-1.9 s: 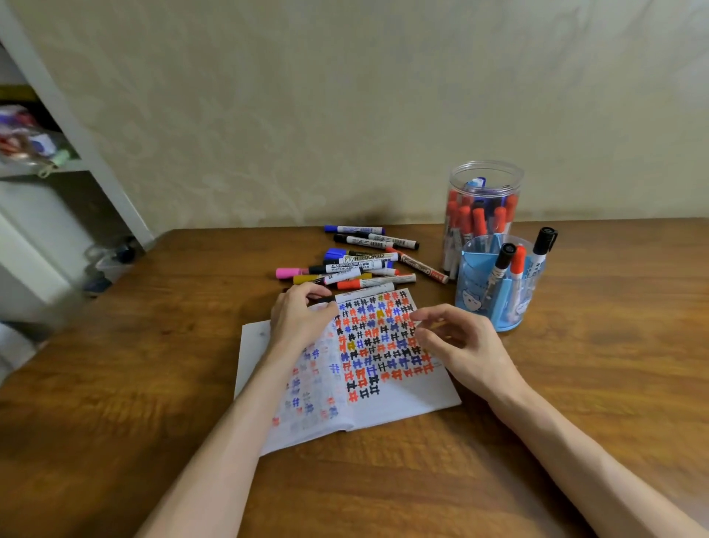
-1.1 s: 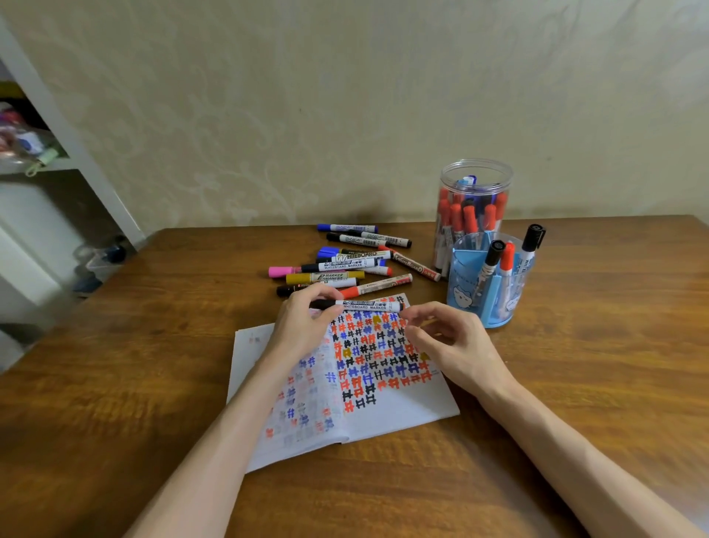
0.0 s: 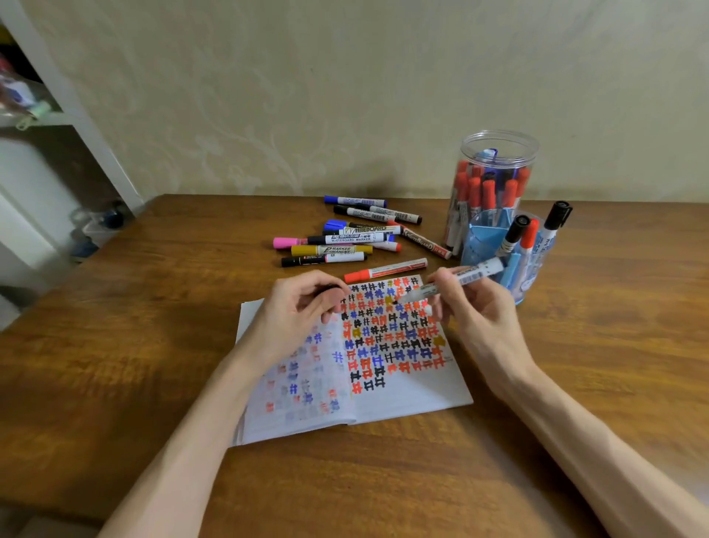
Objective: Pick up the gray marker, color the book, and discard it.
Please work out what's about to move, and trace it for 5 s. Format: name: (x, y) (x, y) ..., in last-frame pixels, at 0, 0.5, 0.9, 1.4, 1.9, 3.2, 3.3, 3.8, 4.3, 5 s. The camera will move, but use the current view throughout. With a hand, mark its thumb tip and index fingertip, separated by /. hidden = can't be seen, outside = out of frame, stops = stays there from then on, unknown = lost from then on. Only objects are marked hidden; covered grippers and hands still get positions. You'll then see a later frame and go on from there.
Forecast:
gray marker with black cap: (449, 283) (438, 308) (424, 313) (424, 313) (426, 312) (411, 304) (412, 303) (394, 290) (239, 324) outside
left hand: (337, 293)/(349, 289) (357, 330)/(357, 295) (345, 311)/(344, 285) (348, 303)/(354, 276) (354, 307)/(354, 286) (364, 320)/(370, 301) (368, 321)/(375, 302) (352, 297)/(351, 282) (202, 328)/(199, 308) outside
right hand: (445, 268)/(435, 301) (396, 323)/(397, 328) (388, 327)/(388, 331) (387, 332)/(392, 333) (389, 330)/(394, 334) (402, 297)/(388, 304) (403, 299)/(389, 318) (396, 305)/(397, 277) (364, 339)/(358, 310) (130, 434)/(116, 402)

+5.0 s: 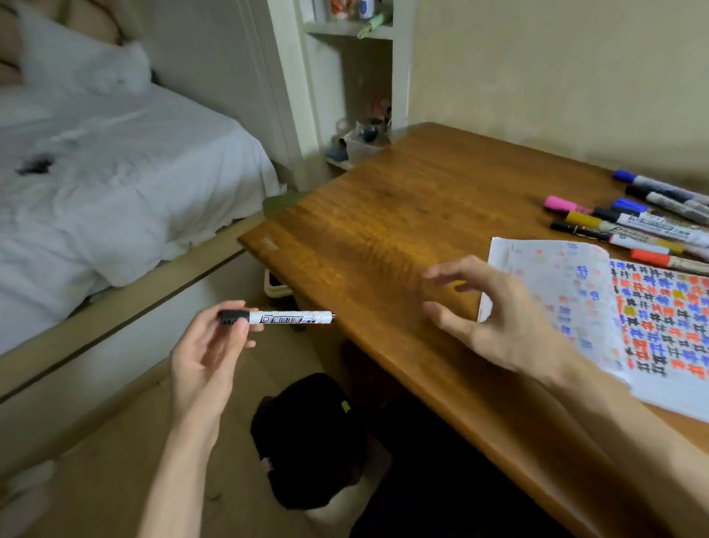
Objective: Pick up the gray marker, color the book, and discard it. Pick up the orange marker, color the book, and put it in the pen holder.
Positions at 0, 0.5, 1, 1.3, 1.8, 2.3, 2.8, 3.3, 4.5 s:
gray marker with black cap: (277, 317) (275, 386) hidden hidden hidden hidden hidden hidden hidden
orange marker: (674, 263) (674, 263) (674, 263) (674, 263) (674, 263) (692, 265) outside outside outside
left hand: (246, 323)/(246, 306) (266, 388)/(264, 367) (370, 314)/(376, 293) (557, 277)/(567, 258) (675, 273)/(703, 250) (673, 259)/(682, 249) outside outside (662, 283)/(658, 290)
right hand: (428, 306)/(425, 277) (355, 308)/(348, 280) (444, 300)/(442, 275) (622, 306)/(622, 281) outside outside outside outside outside

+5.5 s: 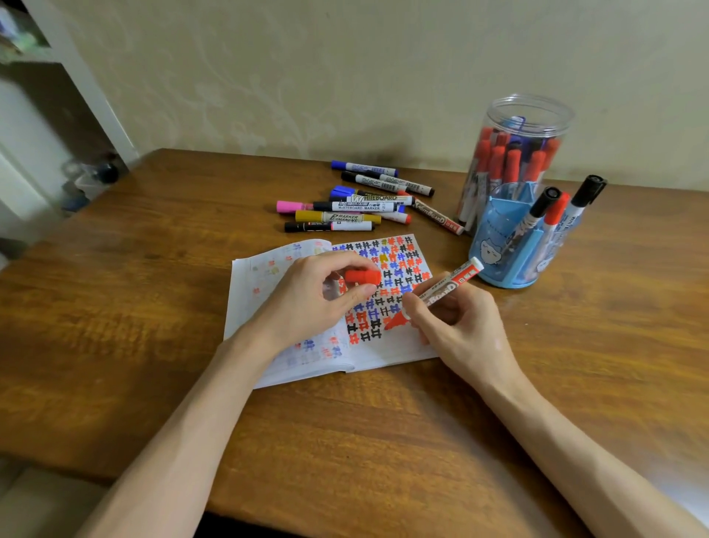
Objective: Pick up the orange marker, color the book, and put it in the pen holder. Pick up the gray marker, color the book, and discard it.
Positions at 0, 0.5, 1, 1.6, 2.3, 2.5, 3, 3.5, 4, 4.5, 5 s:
orange marker: (436, 291) (435, 294) (440, 291) (454, 276) (443, 278) (448, 274) (470, 181) (506, 221) stops
gray and black marker: (329, 226) (329, 226) (329, 226) (329, 226) (329, 226) (329, 226) (329, 226) (329, 226) (329, 226) (331, 226) (476, 260)
left hand: (375, 290)/(381, 264) (374, 288)/(378, 263) (371, 286)/(381, 258) (383, 291)/(386, 265) (391, 286)/(400, 266) (402, 281)/(415, 265) (455, 164)/(455, 162) (470, 204)/(483, 179) (325, 231)/(329, 205) (309, 233)/(306, 220) (410, 277)/(413, 254)
right hand: (405, 293)/(406, 302) (401, 301)/(404, 305) (407, 294)/(410, 301) (424, 276)/(424, 278) (430, 280)/(420, 272) (440, 275)/(429, 263) (477, 259)/(483, 238) (480, 256)/(489, 234) (437, 271)/(465, 228) (418, 282)/(433, 242) (433, 264)/(419, 263)

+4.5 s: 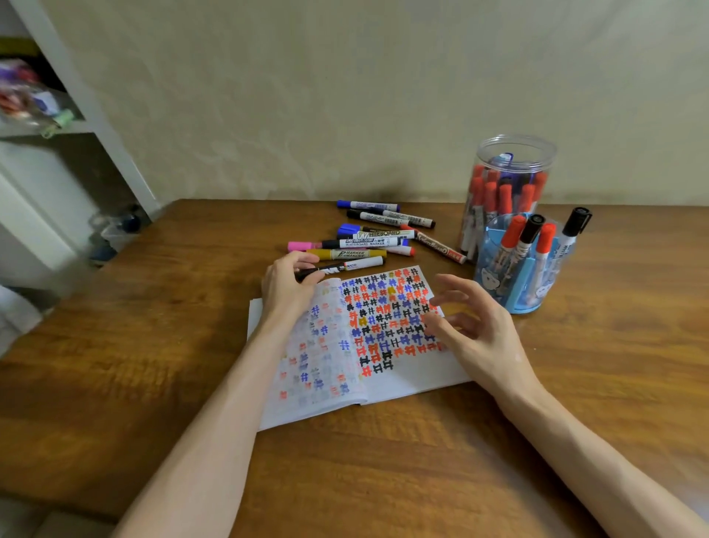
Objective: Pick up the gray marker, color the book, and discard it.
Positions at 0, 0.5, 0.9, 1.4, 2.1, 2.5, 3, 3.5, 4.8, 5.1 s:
gray and black marker: (340, 266) (468, 298) (523, 283) (442, 317) (440, 323) (439, 324) (457, 313) (437, 320) (338, 252) (232, 306)
left hand: (320, 271)/(316, 258) (417, 309)/(417, 288) (366, 300)/(377, 299) (385, 330)/(390, 315) (385, 327)/(389, 311) (381, 325)/(390, 306) (385, 331)/(393, 312) (384, 328)/(395, 309) (302, 256)/(299, 247) (219, 299)/(220, 290)
right hand: (425, 314)/(436, 275) (436, 297)/(424, 296) (481, 277)/(468, 297) (404, 334)/(407, 335) (405, 338)/(408, 343) (405, 340)/(410, 345) (420, 315)/(428, 313) (422, 317)/(412, 313) (422, 312)/(422, 286) (334, 329)/(335, 296)

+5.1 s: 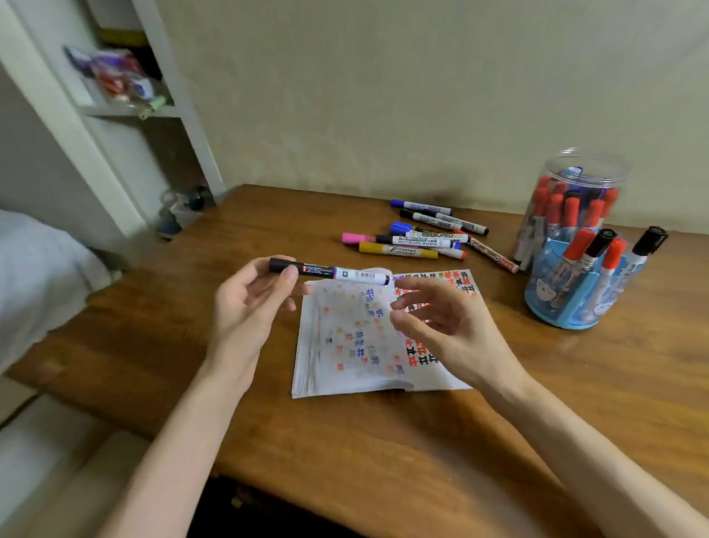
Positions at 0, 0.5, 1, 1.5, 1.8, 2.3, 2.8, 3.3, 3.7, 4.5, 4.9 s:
gray and black marker: (330, 272) (89, 417) outside hidden hidden hidden hidden hidden hidden hidden hidden
gray marker with black cap: (414, 241) (414, 241) (414, 241) (414, 241) (414, 241) (414, 241) (414, 241) (416, 243) (452, 262) (486, 305) (516, 301)
open notebook with colored marks: (399, 332) (399, 332) (399, 332) (399, 332) (399, 332) (399, 332) (433, 351) (452, 334) stops
left hand: (295, 273)/(294, 265) (33, 428)/(43, 406) (48, 536)/(31, 500) (138, 423)/(135, 393) (302, 315)/(304, 293) (404, 259)/(408, 247) (421, 289)/(427, 275) (398, 248)/(395, 228) (428, 270)/(437, 253) (450, 317)/(462, 317) (445, 311)/(454, 304)
right hand: (394, 314)/(396, 284) (224, 374)/(223, 348) (144, 407)/(138, 381) (200, 377)/(194, 355) (335, 321)/(330, 301) (454, 330)/(448, 300) (468, 315)/(464, 295) (475, 307)/(470, 290) (472, 302)/(473, 279) (475, 306)/(469, 309) (503, 293)/(495, 302)

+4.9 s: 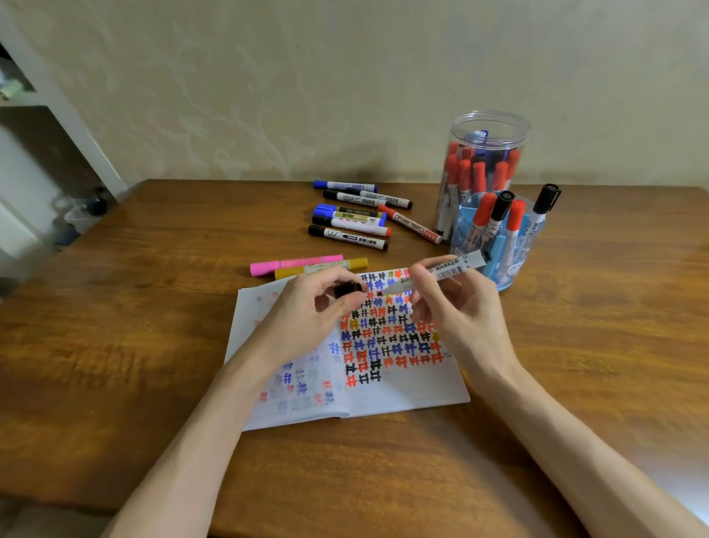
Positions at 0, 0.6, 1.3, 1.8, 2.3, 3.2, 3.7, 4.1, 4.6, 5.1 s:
gray marker with black cap: (430, 274) (422, 292) (413, 293) (416, 294) (416, 295) (404, 285) (399, 286) (377, 277) (59, 417) outside
left hand: (363, 296)/(372, 286) (347, 296)/(351, 291) (347, 297)/(352, 283) (348, 287)/(351, 272) (345, 292)/(353, 268) (359, 303)/(366, 283) (354, 297)/(365, 278) (334, 296)/(339, 279) (0, 440)/(6, 419) outside
right hand: (414, 269)/(409, 278) (391, 289)/(390, 304) (377, 311)/(378, 313) (379, 311)/(382, 313) (378, 314)/(382, 315) (392, 276)/(379, 286) (385, 285)/(374, 303) (375, 284)/(375, 261) (172, 374)/(164, 335) outside

